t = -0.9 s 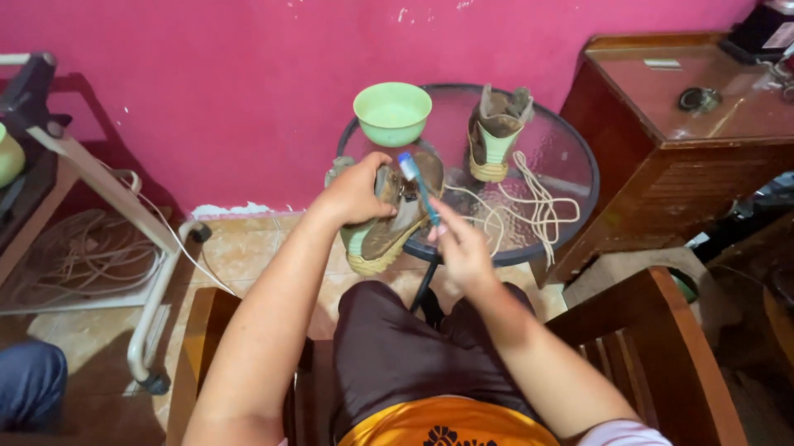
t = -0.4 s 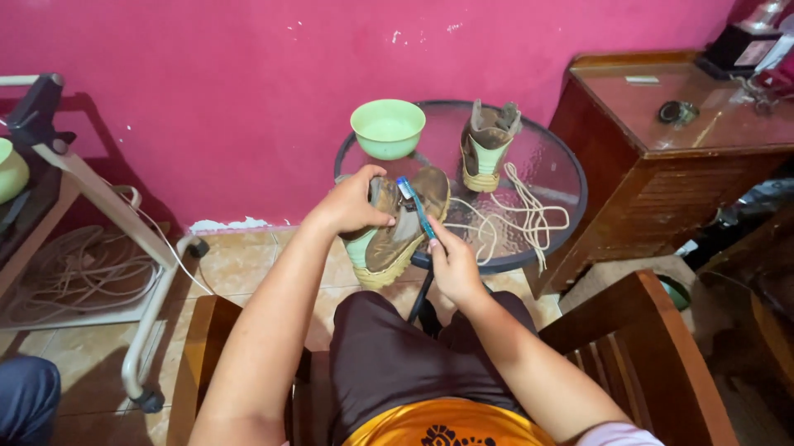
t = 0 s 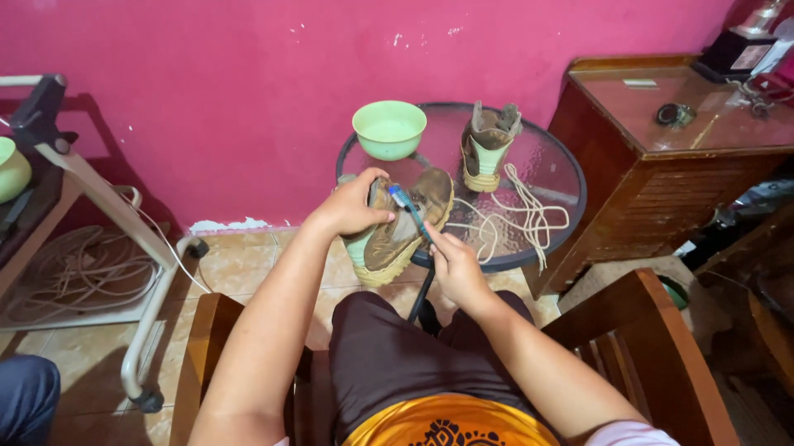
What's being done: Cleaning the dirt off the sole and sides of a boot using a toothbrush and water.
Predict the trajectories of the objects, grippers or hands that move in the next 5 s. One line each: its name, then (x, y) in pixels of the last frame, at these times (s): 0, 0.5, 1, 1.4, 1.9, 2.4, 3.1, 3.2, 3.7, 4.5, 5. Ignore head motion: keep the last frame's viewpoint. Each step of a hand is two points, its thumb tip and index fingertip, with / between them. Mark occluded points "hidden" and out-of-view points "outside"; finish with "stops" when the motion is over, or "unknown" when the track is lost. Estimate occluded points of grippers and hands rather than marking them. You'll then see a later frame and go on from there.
blue toothbrush: (414, 216) (437, 219) (432, 219) (450, 229) (453, 234) (459, 231) (454, 230) (432, 241) (379, 288) (408, 257) (445, 238)
left hand: (395, 220)/(389, 176) (397, 220)/(360, 159) (393, 226)/(324, 187) (375, 212)/(330, 191) (370, 211)/(334, 198) (372, 211)/(334, 200) (365, 209)/(326, 209) (365, 207)/(325, 208) (362, 208)/(322, 207) (361, 214)/(332, 204) (365, 207)/(337, 195)
right hand: (434, 248)/(423, 226) (454, 247)/(442, 225) (457, 251)/(443, 231) (475, 260)/(458, 242) (471, 271)/(457, 248) (475, 266)/(465, 244) (469, 267)/(461, 244) (452, 281)/(441, 256) (405, 314)/(385, 295) (438, 286)/(417, 263) (474, 266)/(459, 251)

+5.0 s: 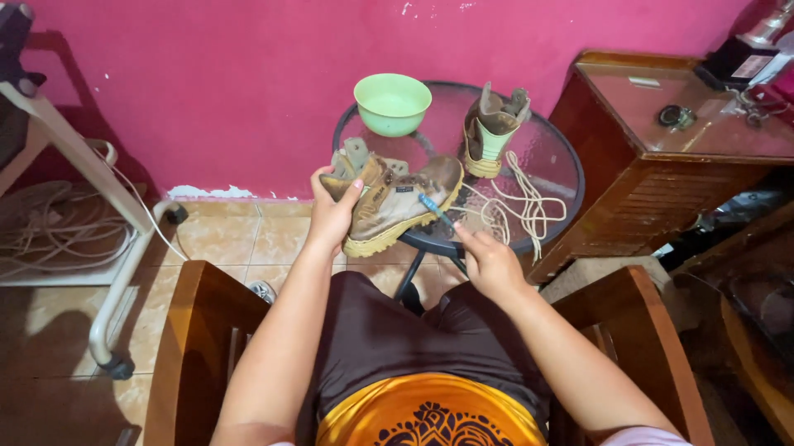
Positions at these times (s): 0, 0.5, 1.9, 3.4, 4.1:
brown hiking boot with tan sole: (392, 201) (395, 192) (407, 184) stops
blue toothbrush: (443, 218) (469, 215) (454, 222) (478, 221) (494, 218)
left hand: (366, 179)/(335, 164) (376, 164)/(349, 141) (443, 268)/(428, 223) (434, 261)/(433, 218) (436, 264)/(433, 220)
right hand: (470, 249)/(455, 232) (486, 247)/(476, 227) (481, 250)/(468, 232) (518, 238)/(506, 226) (533, 239)/(513, 221)

